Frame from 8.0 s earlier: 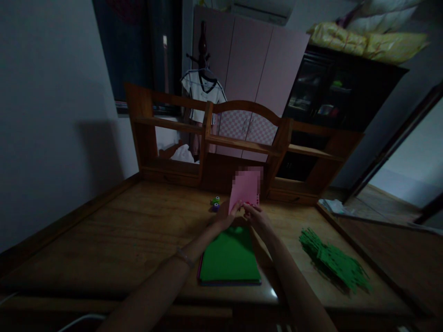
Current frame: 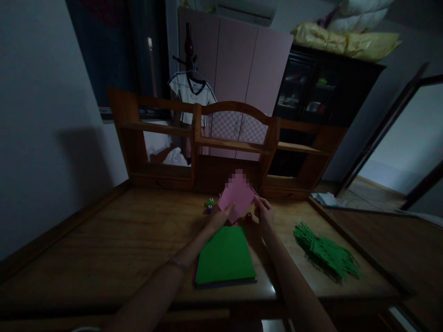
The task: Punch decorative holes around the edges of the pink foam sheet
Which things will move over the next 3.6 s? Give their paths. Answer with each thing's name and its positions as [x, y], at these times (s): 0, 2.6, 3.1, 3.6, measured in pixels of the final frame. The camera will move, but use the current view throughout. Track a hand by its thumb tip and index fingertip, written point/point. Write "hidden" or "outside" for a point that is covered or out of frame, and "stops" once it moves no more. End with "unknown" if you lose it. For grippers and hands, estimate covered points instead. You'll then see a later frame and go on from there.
pink foam sheet: [236, 196] hidden hidden [215, 185]
red craft punch: [248, 218] [244, 214] [244, 209] [243, 206]
right hand: [257, 199]/[255, 200] [239, 210]/[236, 208] [237, 209]/[237, 209] [237, 208]/[237, 202]

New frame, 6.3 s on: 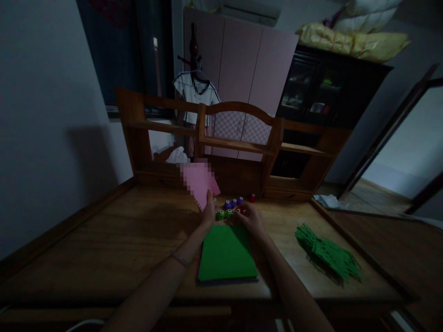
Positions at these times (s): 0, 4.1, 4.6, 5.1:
purple craft punch: [240, 201] [250, 199] stops
right hand: [237, 212]/[238, 208] [254, 201]/[255, 198] stops

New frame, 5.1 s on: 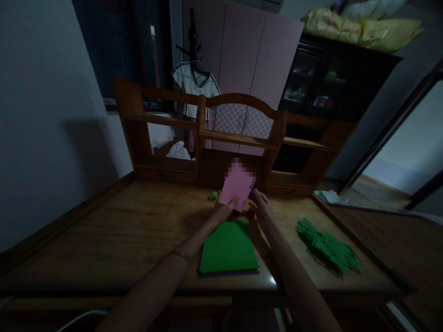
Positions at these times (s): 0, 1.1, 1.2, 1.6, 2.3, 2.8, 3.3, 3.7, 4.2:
left hand: [239, 197]/[234, 189] [239, 196]/[237, 193] [238, 196]/[238, 194] [237, 197]/[235, 197] [238, 197]/[238, 198] stops
right hand: [256, 194]/[254, 191] [249, 196]/[248, 193] stops

